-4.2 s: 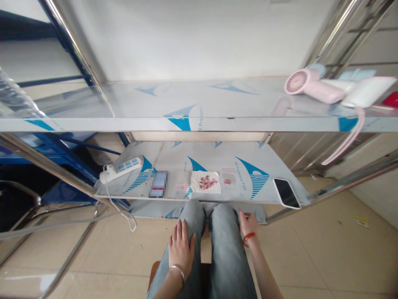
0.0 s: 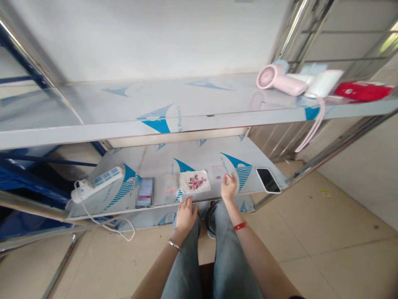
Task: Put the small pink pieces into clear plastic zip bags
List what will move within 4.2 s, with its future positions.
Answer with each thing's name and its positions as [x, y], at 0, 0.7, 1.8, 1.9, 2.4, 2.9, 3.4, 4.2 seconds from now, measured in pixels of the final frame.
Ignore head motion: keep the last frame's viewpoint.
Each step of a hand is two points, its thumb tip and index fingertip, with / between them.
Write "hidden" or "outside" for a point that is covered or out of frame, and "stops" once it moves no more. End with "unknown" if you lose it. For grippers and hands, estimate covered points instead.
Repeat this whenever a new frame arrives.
clear plastic zip bag: [220, 173] [199, 198] [197, 206] [197, 206] [198, 204] [198, 204] [197, 206] [201, 220]
left hand: [195, 204]/[194, 197] [195, 194]/[197, 198] [200, 203]/[200, 198] [200, 202]/[201, 200] [200, 199]/[200, 202] [194, 200]/[196, 201] [195, 202]/[198, 203] [199, 217]/[203, 219]
right hand: [226, 177]/[223, 175] [203, 195]/[203, 199] [202, 200]/[201, 202] [202, 200]/[201, 203] [200, 199]/[199, 202] [199, 201]/[199, 206] [199, 203]/[198, 207] [203, 218]/[201, 221]

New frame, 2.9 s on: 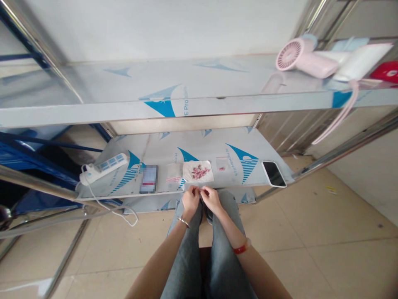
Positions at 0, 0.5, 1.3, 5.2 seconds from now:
clear plastic zip bag: [200, 193] [199, 195] [202, 208] [227, 171]
left hand: [196, 189]/[199, 190] [198, 191]/[200, 192] [200, 205]/[205, 207] [191, 154]/[191, 160]
right hand: [201, 190]/[201, 195] [201, 192]/[200, 195] [205, 206]/[202, 209] [222, 165]/[229, 167]

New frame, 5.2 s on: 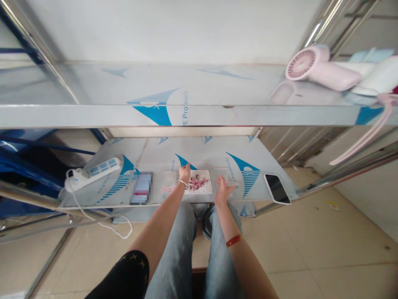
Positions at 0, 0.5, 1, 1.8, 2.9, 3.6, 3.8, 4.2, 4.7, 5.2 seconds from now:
clear plastic zip bag: [226, 184] [218, 182] [203, 186] [200, 188] [194, 191] stops
left hand: [189, 163]/[188, 170] [181, 161]/[183, 169] unknown
right hand: [221, 177]/[230, 180] [216, 179]/[220, 178] [205, 181]/[204, 181] [204, 182]/[203, 183] [197, 198]/[197, 201] [200, 195]/[201, 197] stops

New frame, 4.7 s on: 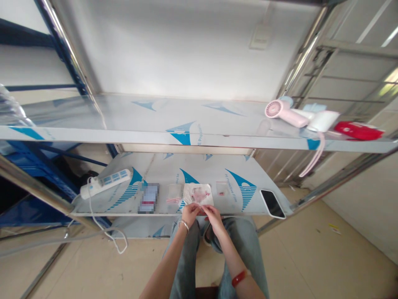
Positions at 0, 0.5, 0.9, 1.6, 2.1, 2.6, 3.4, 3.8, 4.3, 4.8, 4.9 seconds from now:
clear plastic zip bag: [200, 200] [200, 200] [200, 201] [177, 192] stops
clear plastic zip bag: [222, 189] [222, 189] [222, 189] [222, 189] [222, 189] [222, 189] [222, 189] [222, 193] [222, 193] [195, 209] [194, 212]
left hand: [202, 207]/[201, 210] [200, 205]/[200, 210] [199, 204]/[201, 207] [177, 195]/[174, 193] [169, 196]/[165, 194] [170, 211]/[168, 205] [187, 225]/[188, 218] [188, 229]/[190, 222] [186, 224]/[187, 219] [198, 210]/[198, 208] [196, 212]/[196, 210]
right hand: [202, 205]/[201, 207] [202, 205]/[201, 207] [204, 204]/[201, 206] [183, 194]/[182, 197] [194, 201]/[193, 197] [211, 206]/[214, 201] [216, 200]/[218, 195] [219, 201]/[219, 202] [222, 197]/[220, 194] [200, 216]/[198, 213] [202, 214]/[201, 210]

